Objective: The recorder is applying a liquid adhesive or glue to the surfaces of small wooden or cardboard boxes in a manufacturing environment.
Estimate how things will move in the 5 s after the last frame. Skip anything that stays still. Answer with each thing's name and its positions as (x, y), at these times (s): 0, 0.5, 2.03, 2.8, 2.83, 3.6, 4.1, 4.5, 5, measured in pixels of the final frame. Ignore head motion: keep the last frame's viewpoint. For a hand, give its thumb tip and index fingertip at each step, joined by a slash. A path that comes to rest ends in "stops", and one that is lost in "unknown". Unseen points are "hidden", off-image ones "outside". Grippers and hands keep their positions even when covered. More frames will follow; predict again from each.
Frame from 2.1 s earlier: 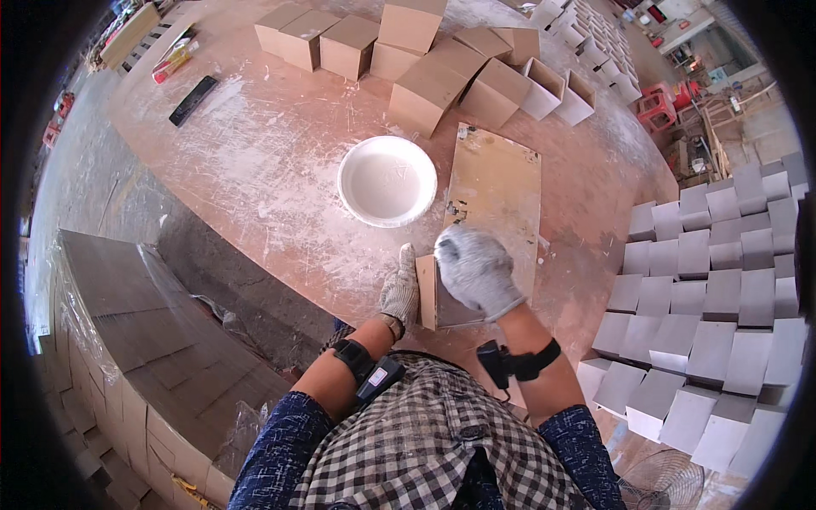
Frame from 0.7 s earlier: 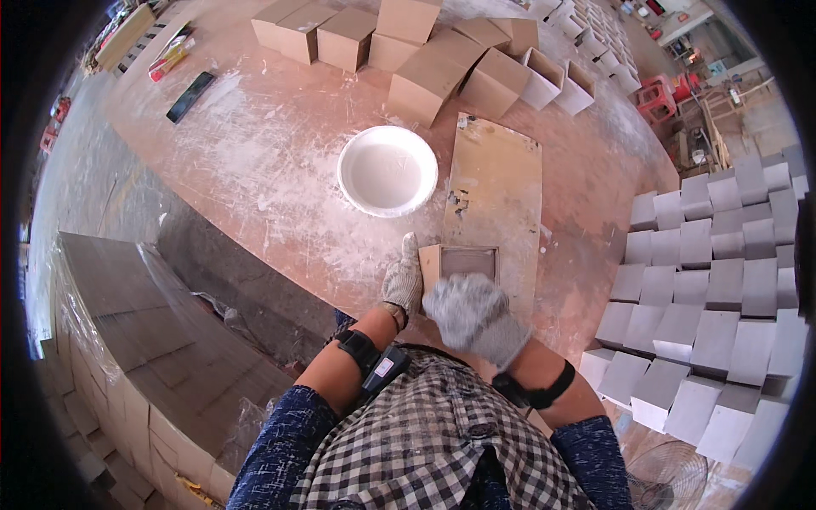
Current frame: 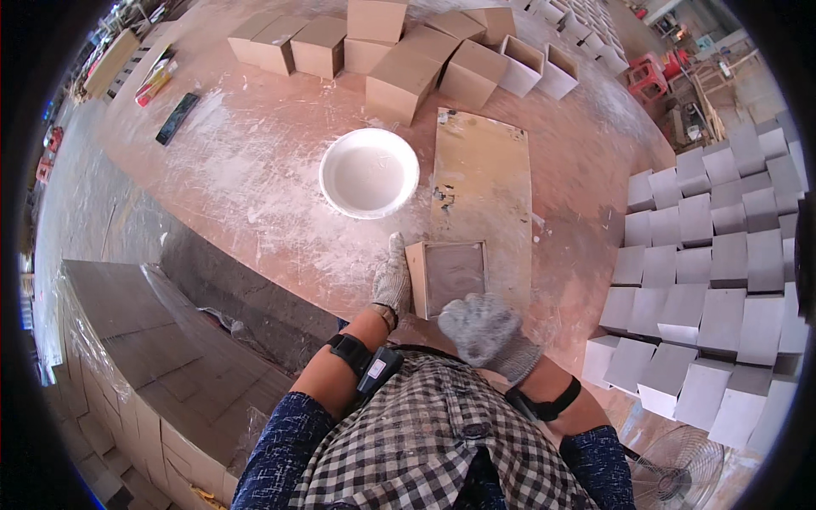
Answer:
small brown open-top box: (446, 278) (449, 279) (448, 277) (453, 281) (452, 281) (458, 284) (449, 283) (451, 298) (432, 288)
small paste-covered hand scraper: (468, 260) (492, 240) (486, 226) (474, 251) (473, 251) (493, 302) (497, 279) (498, 296) (485, 296)
left hand: (395, 238)/(424, 257) (395, 236)/(422, 251) (397, 237)/(419, 252) (399, 236)/(426, 259) (403, 234)/(426, 261) (402, 238)/(420, 264) (402, 234)/(419, 259) (413, 305)/(417, 286) (415, 273)/(434, 268)
right hand: (463, 332)/(459, 320) (487, 243)/(490, 239) (485, 230)/(486, 225) (477, 251)/(483, 249) (478, 253)/(485, 251) (492, 303)/(495, 302) (495, 284)/(495, 277) (491, 291)/(492, 282) (482, 294)/(479, 284)

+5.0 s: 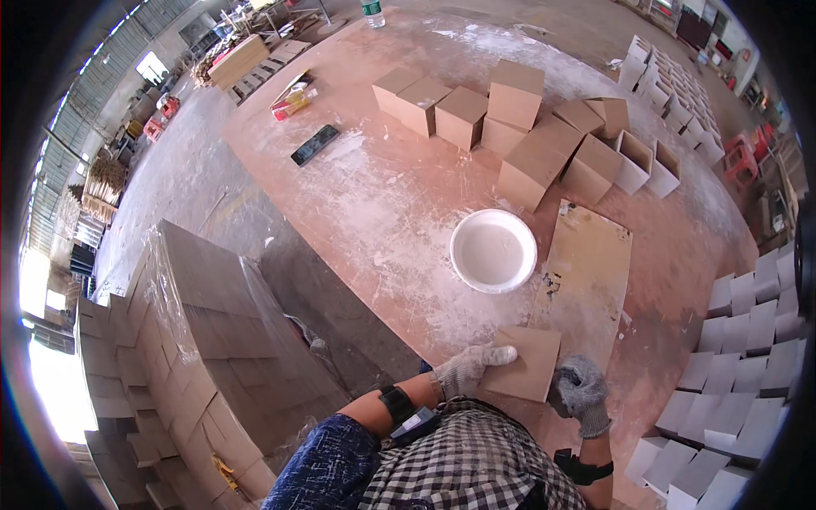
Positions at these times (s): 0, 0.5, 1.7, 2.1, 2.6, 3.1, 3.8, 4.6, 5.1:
small brown open-top box: (522, 363) (515, 369) (494, 382) (494, 382) (493, 383) (493, 379) (514, 384) (556, 339) (570, 349)
small paste-covered hand scraper: (564, 380) (537, 395) (539, 384) (542, 355) (515, 376) (515, 370) hidden hidden hidden
left hand: (512, 348)/(527, 347) (493, 360)/(507, 361) (463, 354)/(479, 364) (467, 353)/(481, 361) (469, 354)/(477, 362) (468, 349)/(483, 359) (502, 359)/(498, 361) (538, 369)/(540, 365) (548, 372)/(550, 369)
right hand: (562, 377)/(562, 368) (534, 392)/(535, 384) (528, 394)/(535, 387) (537, 356)/(539, 356) (510, 378)/(513, 371) (512, 379)/(514, 369) (552, 405)/(554, 400) (595, 374)/(596, 374) (604, 357)/(611, 356)

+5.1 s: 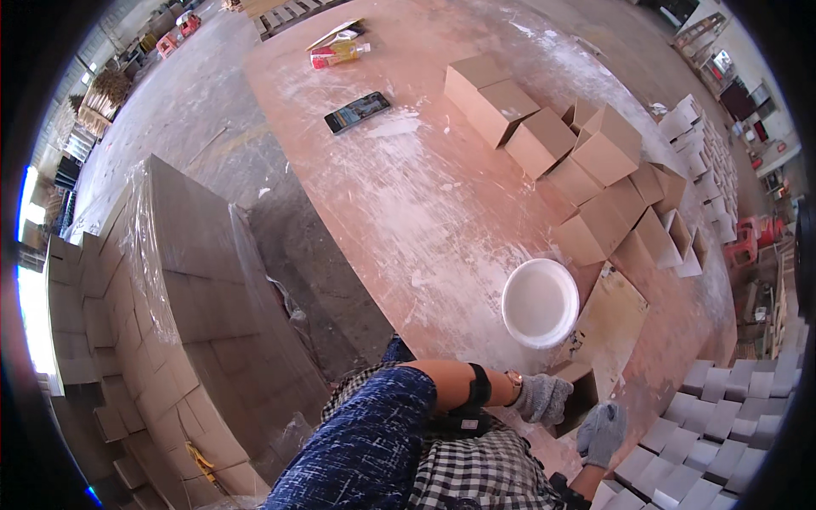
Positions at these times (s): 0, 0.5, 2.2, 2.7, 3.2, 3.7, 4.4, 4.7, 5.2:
small paste-covered hand scraper: hidden hidden hidden (596, 429) (541, 447) (577, 448) (573, 436) (540, 427) (545, 438)
left hand: (545, 413)/(547, 410) (555, 423)/(555, 420) (535, 428)/(528, 424) (527, 415)/(531, 414) (532, 418)/(532, 412) (540, 401)/(568, 402) (542, 393)/(555, 393) (541, 389)/(554, 392) (538, 407)/(545, 403)
right hand: (596, 409)/(600, 409) (595, 441)/(598, 435) (577, 429)/(572, 435) (592, 420)/(592, 422) (543, 444)/(546, 441) (579, 443)/(577, 445) (577, 433)/(577, 437) (547, 422)/(548, 423) (555, 433)/(555, 435)

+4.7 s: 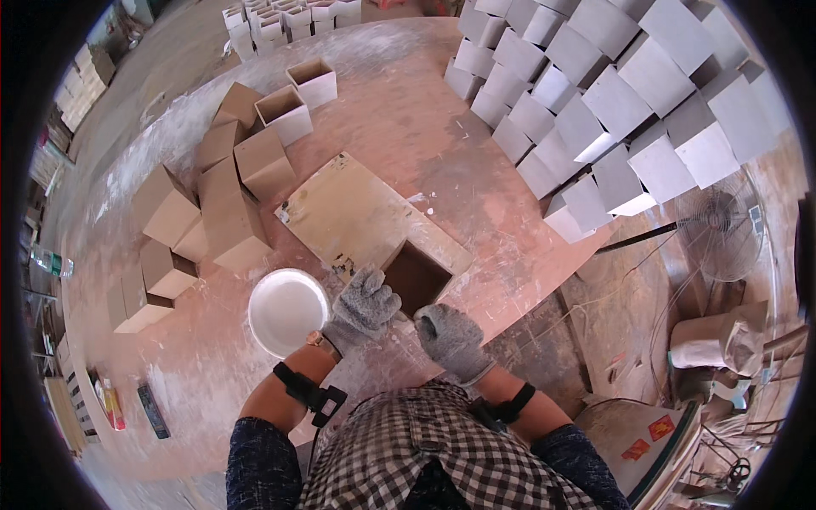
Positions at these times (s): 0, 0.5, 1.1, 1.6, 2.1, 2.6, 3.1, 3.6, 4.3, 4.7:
small brown open-top box: (414, 277) (415, 283) (417, 283) (418, 278) (421, 276) (421, 260) (426, 270) stops
small paste-covered hand scraper: (426, 326) (445, 318) (460, 318) (466, 268) (463, 273) (453, 281) (460, 270) (434, 310) (457, 301) (484, 286)
left hand: (387, 315)/(394, 300) (407, 320)/(402, 313) (399, 336)/(405, 294) (400, 312)/(403, 302) (405, 316)/(409, 303) (430, 305)/(428, 287) (397, 291)/(408, 274) (407, 306)/(399, 299) (391, 295)/(394, 287) (402, 308)/(401, 304)
right hand: (422, 319)/(425, 316) (441, 308)/(446, 304) (454, 312)/(457, 304) (461, 262)/(467, 260) (454, 273)/(461, 272) (449, 282)/(453, 279) (464, 268)/(468, 267) (432, 307)/(438, 304) (453, 300)/(457, 298) (482, 283)/(484, 282)

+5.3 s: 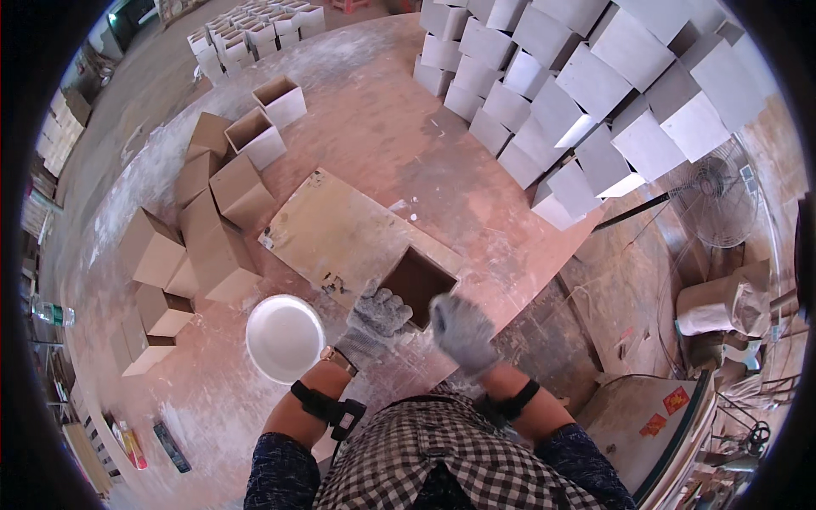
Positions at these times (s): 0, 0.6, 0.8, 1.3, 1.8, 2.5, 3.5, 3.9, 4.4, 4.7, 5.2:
small brown open-top box: (417, 287) (415, 284) (411, 305) (403, 317) (403, 306) (398, 320) (398, 317) (344, 414) (330, 441) (329, 419) (368, 326)
small paste-covered hand scraper: (439, 316) (491, 305) (490, 290) (429, 295) (481, 302) (390, 279) (443, 269) (331, 305) (321, 305) (324, 302) (399, 272)
left hand: (405, 328)/(403, 316) (413, 328)/(414, 317) (396, 347)/(398, 343) (392, 355)/(391, 355) (402, 349)/(400, 342) (410, 353)/(402, 337) (409, 344)/(400, 333) (371, 445)/(363, 431) (362, 463)/(348, 452) (360, 448)/(346, 436) (394, 365)/(383, 349)
right hand: (439, 306)/(447, 302) (495, 296)/(493, 296) (488, 287)/(487, 284) (425, 296)/(434, 293) (478, 298)/(478, 299) (386, 280)/(395, 274) (436, 283)/(426, 263) (329, 312)/(319, 299) (317, 315)/(318, 305) (324, 301)/(315, 299) (409, 277)/(401, 269)

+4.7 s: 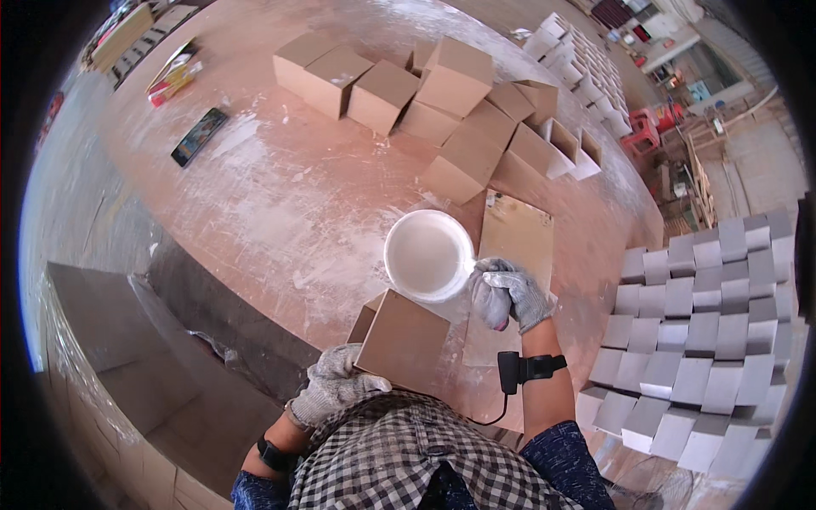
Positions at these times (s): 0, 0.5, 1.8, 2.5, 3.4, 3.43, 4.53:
small brown open-top box: (399, 340) (502, 333) (502, 331) (501, 326) (507, 331) (508, 331) (520, 333)
small paste-covered hand scraper: (485, 280) (553, 336) (538, 318) (512, 322) (530, 294) (530, 294) (562, 369)
left hand: (389, 386)/(387, 365) (486, 372)/(486, 354) (478, 356)/(484, 340) (479, 352)/(479, 331) (483, 351)/(486, 336) (483, 351)/(485, 337) (515, 341)/(510, 334)
right hand: (488, 280)/(480, 270) (556, 345)/(556, 336) (534, 332)/(537, 326) (514, 333)/(518, 320) (528, 306)/(530, 300) (524, 311)/(526, 305) (554, 366)/(559, 364)

